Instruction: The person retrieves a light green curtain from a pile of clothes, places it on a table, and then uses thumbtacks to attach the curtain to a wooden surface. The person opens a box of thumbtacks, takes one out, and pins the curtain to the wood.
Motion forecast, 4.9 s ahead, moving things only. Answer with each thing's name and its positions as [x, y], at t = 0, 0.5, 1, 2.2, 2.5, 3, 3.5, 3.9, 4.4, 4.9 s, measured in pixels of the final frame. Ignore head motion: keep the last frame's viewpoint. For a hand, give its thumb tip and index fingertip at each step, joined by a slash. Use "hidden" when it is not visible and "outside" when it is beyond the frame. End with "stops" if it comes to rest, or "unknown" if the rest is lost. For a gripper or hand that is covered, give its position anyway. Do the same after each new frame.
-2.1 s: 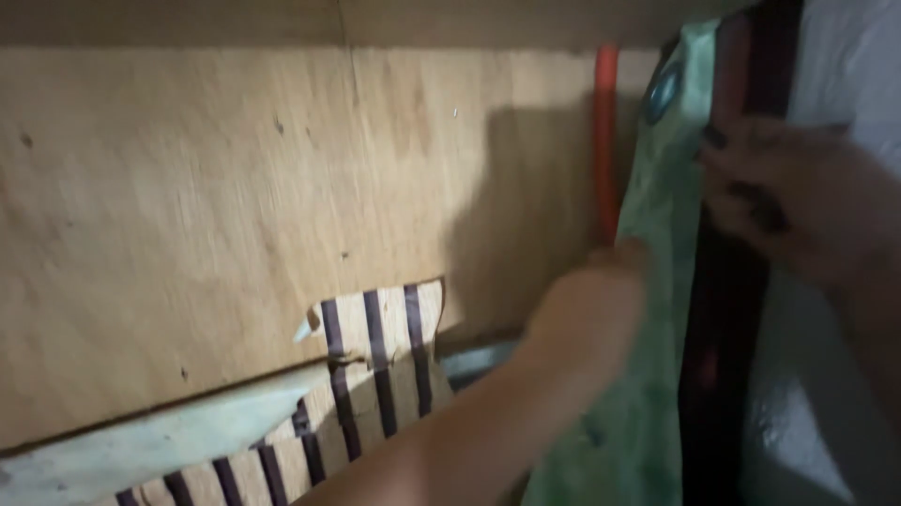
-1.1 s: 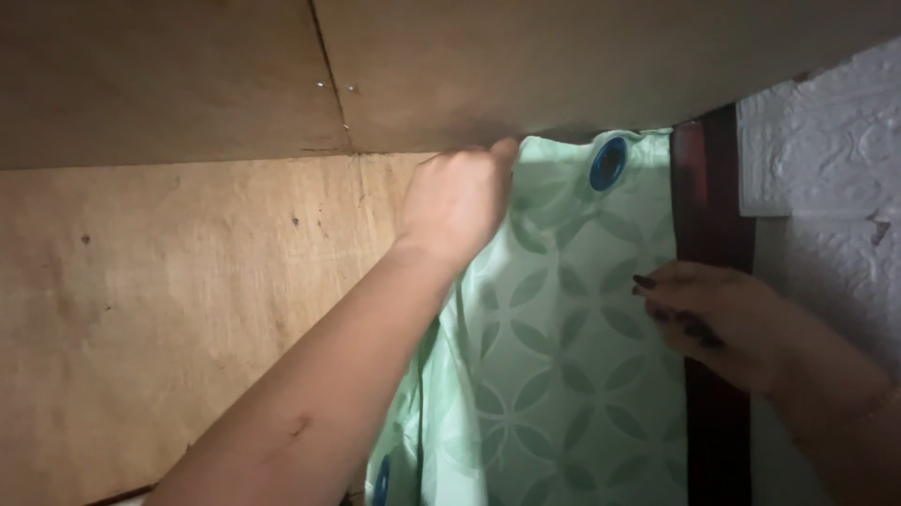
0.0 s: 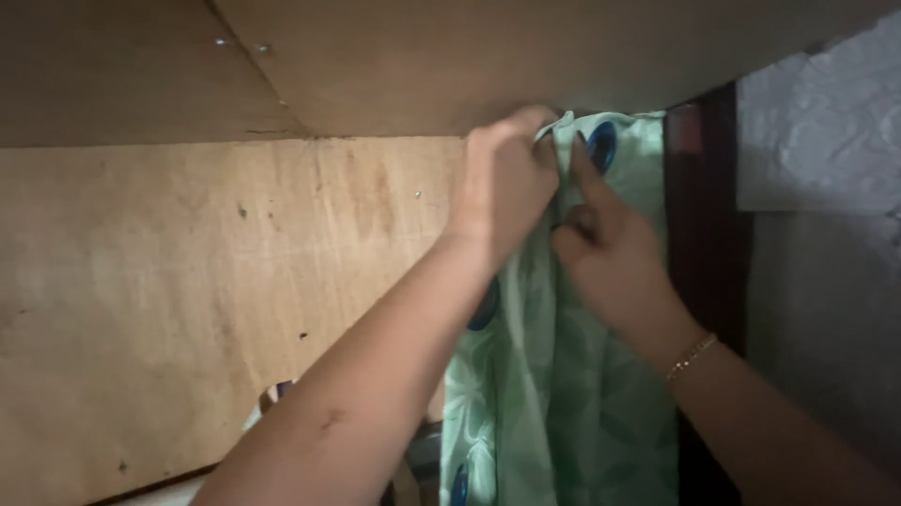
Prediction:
light green curtain with grommets: [563, 330] [571, 328] [574, 321] [569, 319] [568, 320] [568, 326] [562, 327] [557, 327] [570, 331] [581, 328]
left hand: [542, 136]/[553, 128] [540, 154]/[557, 133] [558, 150]/[575, 131] [566, 146]/[581, 134] [559, 138]/[575, 130] [562, 145]/[575, 133] [557, 143]/[568, 129] [551, 147]/[568, 136] [551, 149]/[575, 137] [549, 146]/[571, 128]
right hand: [567, 236]/[583, 147] [586, 220]/[587, 148] [620, 155]/[616, 128] [599, 146]/[599, 134] [603, 140]/[603, 129] [605, 146]/[599, 119] [599, 144]/[602, 130] [605, 141]/[612, 134] [600, 147]/[603, 130] [592, 135]/[613, 129]

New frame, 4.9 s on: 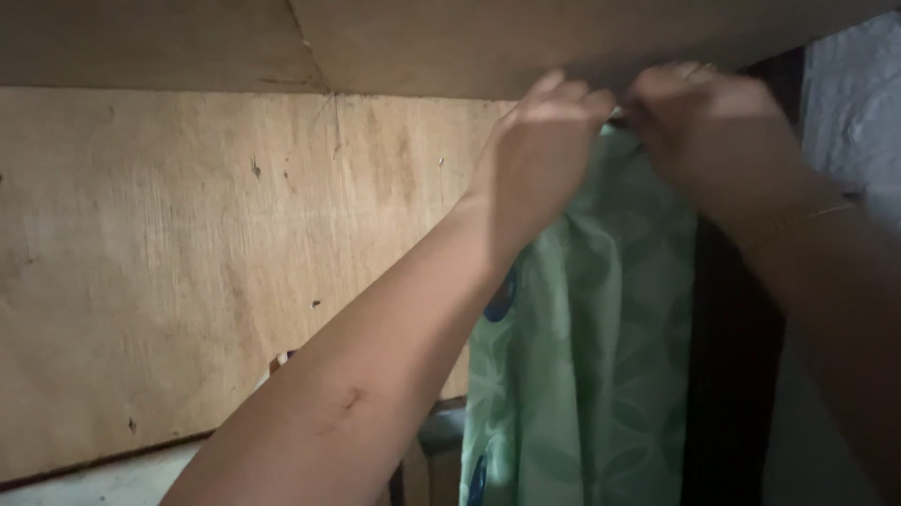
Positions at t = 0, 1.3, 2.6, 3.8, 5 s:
left hand: [576, 123]/[602, 106] [561, 153]/[608, 112] [571, 138]/[613, 104] [576, 136]/[612, 106] [564, 137]/[585, 111]
right hand: [624, 113]/[648, 109] [621, 123]/[637, 114] [631, 134]/[637, 105] [622, 113]/[644, 106] [604, 137]/[629, 111]

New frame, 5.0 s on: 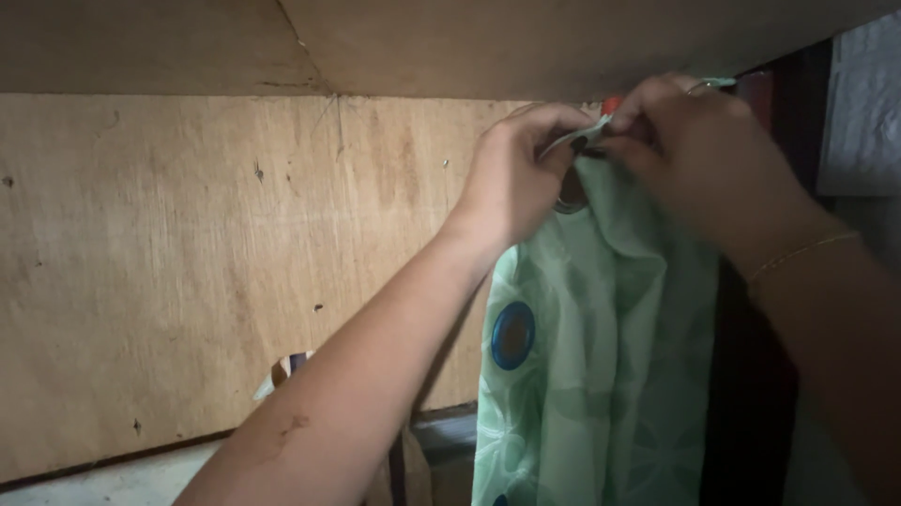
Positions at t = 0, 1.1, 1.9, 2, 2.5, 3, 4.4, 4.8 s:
light green curtain with grommets: [598, 323] [584, 312] [583, 315] [582, 314] [583, 321] [593, 322] [600, 320] [601, 326]
left hand: [569, 145]/[589, 119] [551, 147]/[564, 125] [542, 150]/[552, 124] [526, 145]/[555, 120] [558, 137]/[570, 134] [556, 145]/[580, 133] [586, 157]/[578, 144] [582, 140]/[583, 134]
right hand: [609, 145]/[634, 119] [649, 128]/[658, 128] [623, 134]/[627, 120] [617, 137]/[617, 122] [605, 147]/[606, 134] [600, 143]/[615, 124] [597, 131]/[636, 119] [614, 130]/[637, 115]

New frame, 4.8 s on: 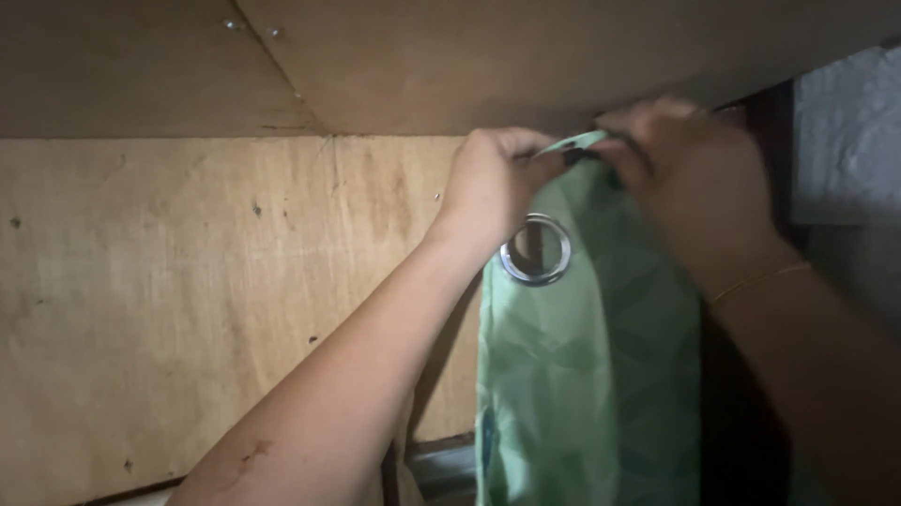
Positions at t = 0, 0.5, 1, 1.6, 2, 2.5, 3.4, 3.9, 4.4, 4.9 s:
light green curtain with grommets: [591, 337] [592, 329] [586, 327] [603, 332] [609, 326] [603, 327] [604, 325] [588, 315] [590, 328] [585, 319]
left hand: [567, 160]/[569, 154] [558, 137]/[535, 148] [568, 151]/[547, 156] [572, 127]/[535, 141] [568, 125]/[535, 151] [564, 119]/[529, 141] [556, 109]/[530, 146] [545, 136]/[518, 136] [369, 438]/[358, 418] [383, 456]/[365, 457]
right hand: [597, 150]/[619, 135] [607, 196]/[598, 174] [626, 186]/[628, 173] [622, 191]/[624, 178] [629, 175]/[631, 168] [630, 178]/[635, 169] [631, 163]/[646, 160] [621, 162]/[636, 155] [586, 111]/[620, 127] [565, 131]/[593, 149]

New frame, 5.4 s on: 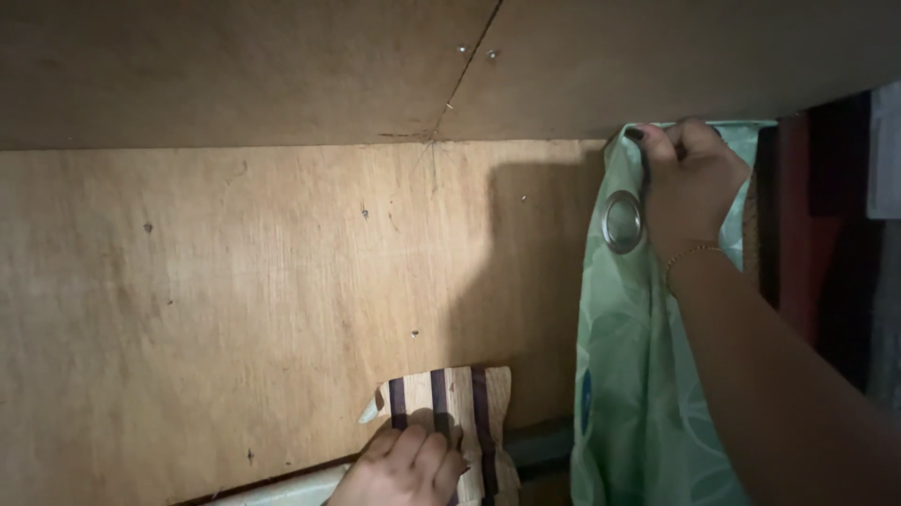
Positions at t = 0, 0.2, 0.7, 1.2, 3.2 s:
light green curtain with grommets: [650, 330] [653, 332] [667, 344] [692, 379] [692, 379]
left hand: [441, 464]/[442, 456] [447, 473]/[451, 448] [446, 481]/[453, 463] outside/[484, 478] [463, 479]/[464, 458]
right hand: [646, 129]/[658, 154] [645, 135]/[655, 160] [648, 140]/[662, 154] [585, 277]/[601, 276] [748, 364]/[716, 322]

